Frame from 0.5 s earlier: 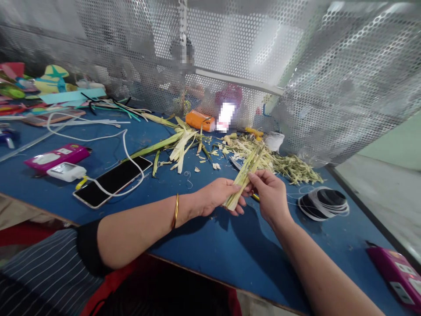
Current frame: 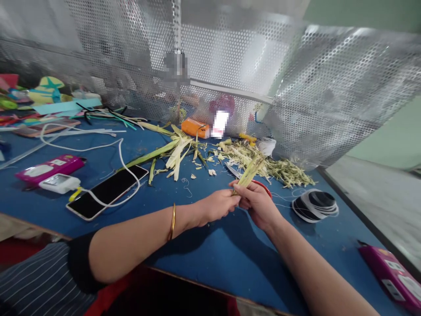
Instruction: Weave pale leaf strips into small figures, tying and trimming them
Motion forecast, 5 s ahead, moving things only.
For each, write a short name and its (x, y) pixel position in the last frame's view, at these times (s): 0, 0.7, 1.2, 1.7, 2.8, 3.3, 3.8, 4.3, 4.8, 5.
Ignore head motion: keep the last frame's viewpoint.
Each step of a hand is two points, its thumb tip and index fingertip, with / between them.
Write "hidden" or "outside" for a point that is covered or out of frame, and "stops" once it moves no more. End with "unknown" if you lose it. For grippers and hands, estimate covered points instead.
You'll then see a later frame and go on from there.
bundle of pale leaf strips: (247, 176) (249, 182) (245, 170) (178, 132) (225, 174) (268, 165) (239, 174) (243, 179) (216, 182) (200, 175)
left hand: (239, 196)/(238, 204) (235, 187)/(230, 200) (237, 179)/(236, 191) (180, 142)/(184, 149) (216, 184)/(216, 195) (214, 178)/(218, 177) (218, 165)/(222, 168) (239, 182)/(235, 195) (233, 179)/(232, 187) (219, 170)/(219, 180)
right hand: (233, 185)/(232, 186) (262, 169)/(262, 175) (241, 163)/(241, 174) (176, 217)/(173, 188) (221, 170)/(221, 171) (296, 161)/(299, 162) (268, 167)/(269, 169) (247, 176)/(246, 177) (248, 176)/(244, 174) (261, 193)/(258, 187)

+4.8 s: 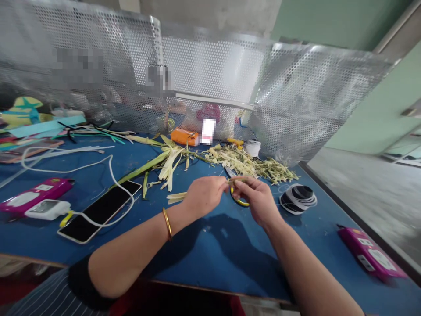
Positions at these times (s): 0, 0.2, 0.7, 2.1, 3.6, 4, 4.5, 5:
bundle of pale leaf strips: (209, 189) (194, 184) (192, 191) (192, 197) (198, 198) (196, 216) (191, 210) (191, 208)
scissors with red and yellow handles: (238, 189) (238, 189) (238, 189) (238, 189) (238, 189) (238, 189) (239, 187) (250, 177)
length of thin white thread: hidden hidden (264, 199) (270, 208) (230, 213) (221, 211) (214, 202) (214, 201)
left hand: (225, 184)/(224, 192) (211, 178)/(212, 186) (210, 183)/(212, 191) (212, 189)/(214, 198) (212, 195)/(212, 204) (219, 209)/(217, 217) (213, 194)/(212, 200) (212, 193)/(211, 199)
right hand: (237, 181)/(234, 179) (251, 194)/(248, 188) (225, 236)/(232, 213) (274, 194)/(270, 195) (213, 228)/(207, 230) (190, 240)/(190, 242) (244, 190)/(246, 185) (248, 182)/(249, 179)

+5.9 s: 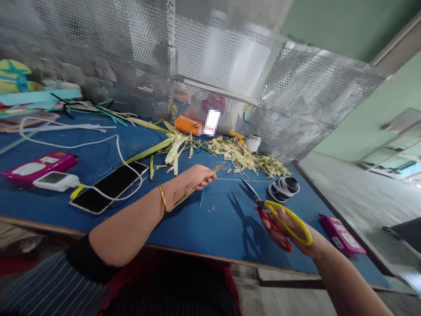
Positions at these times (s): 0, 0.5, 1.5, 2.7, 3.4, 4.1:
bundle of pale leaf strips: (195, 187) (195, 183) (212, 177) (206, 182) (208, 177) (207, 182)
scissors with red and yellow handles: (274, 216) (258, 206) (261, 203) stops
length of thin white thread: (224, 179) (218, 183) (229, 171) (231, 170) (234, 167) (232, 179)
left hand: (214, 174)/(214, 180) (214, 172)/(213, 177) (232, 174)/(228, 183) (228, 168)/(228, 176) (226, 166)/(227, 176) (224, 187)/(225, 194)
right hand: (276, 209)/(258, 210) (248, 200)/(249, 196) (231, 169)/(231, 171) (232, 171)/(232, 177) (240, 164)/(237, 170) (238, 171)/(237, 178)

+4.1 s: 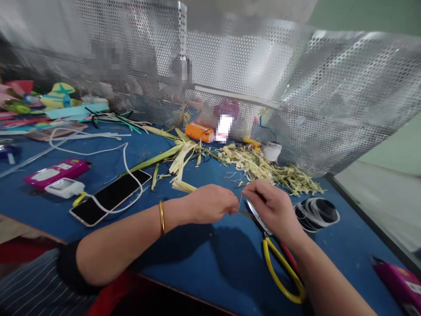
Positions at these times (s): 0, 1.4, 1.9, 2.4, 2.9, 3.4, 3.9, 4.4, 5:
bundle of pale leaf strips: (210, 199) (215, 196) (207, 186) (208, 191) (215, 191) (203, 190) (219, 199) (204, 193) (211, 193)
length of thin white thread: (241, 198) (244, 202) (233, 186) (229, 195) (239, 190) (229, 194) (240, 195) (229, 193) (236, 191)
left hand: (230, 208)/(232, 216) (233, 206)/(232, 214) (230, 179)/(230, 184) (228, 185)/(229, 190) (237, 192)/(237, 199) (225, 186)/(229, 191) (239, 199)/(238, 204) (225, 186)/(228, 191) (236, 190)/(233, 194)
right hand: (248, 190)/(246, 198) (256, 182)/(258, 194) (237, 197)/(234, 207) (225, 217)/(219, 228) (246, 183)/(250, 191) (229, 211)/(223, 221) (250, 184)/(250, 189) (231, 199)/(228, 208) (243, 188)/(245, 190)

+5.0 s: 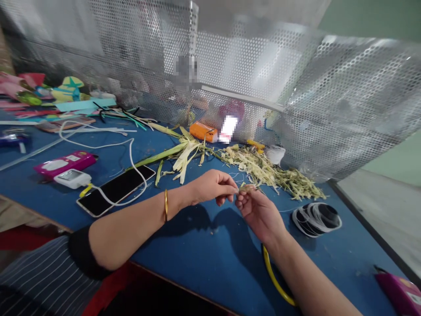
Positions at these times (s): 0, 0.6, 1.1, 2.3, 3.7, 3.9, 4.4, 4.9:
bundle of pale leaf strips: (214, 191) (205, 198) (202, 236) (192, 244) (189, 244) (189, 242) (188, 235) (185, 233)
length of thin white thread: (239, 190) (232, 194) (222, 200) (220, 205) (221, 204) (220, 207) (220, 206) (223, 205)
left hand: (239, 190)/(236, 193) (228, 194)/(226, 199) (218, 200)/(218, 206) (221, 207)/(224, 208) (221, 201)/(221, 200) (221, 205)/(221, 202) (214, 203)/(221, 205) (222, 201)/(224, 204)
right hand: (247, 188)/(248, 190) (234, 195)/(231, 204) (225, 203)/(225, 212) (220, 207)/(223, 218) (223, 209)/(222, 212) (222, 212)/(222, 218) (226, 204)/(220, 201) (221, 207)/(218, 205)

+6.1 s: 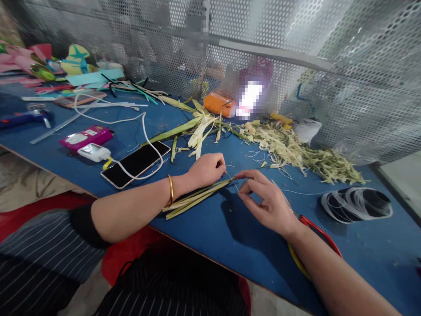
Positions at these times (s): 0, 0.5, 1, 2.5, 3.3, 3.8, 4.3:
left hand: (222, 168)/(223, 172) (234, 172)/(233, 174) (232, 174)/(230, 177) (242, 183)/(240, 184) (239, 181)/(237, 178) (238, 185)/(239, 183) (232, 181)/(238, 181)
right hand: (243, 192)/(241, 200) (242, 188)/(240, 199) (238, 190)/(241, 201) (241, 183)/(239, 187) (250, 178)/(247, 187) (239, 183)/(233, 186) (238, 185)/(235, 190)

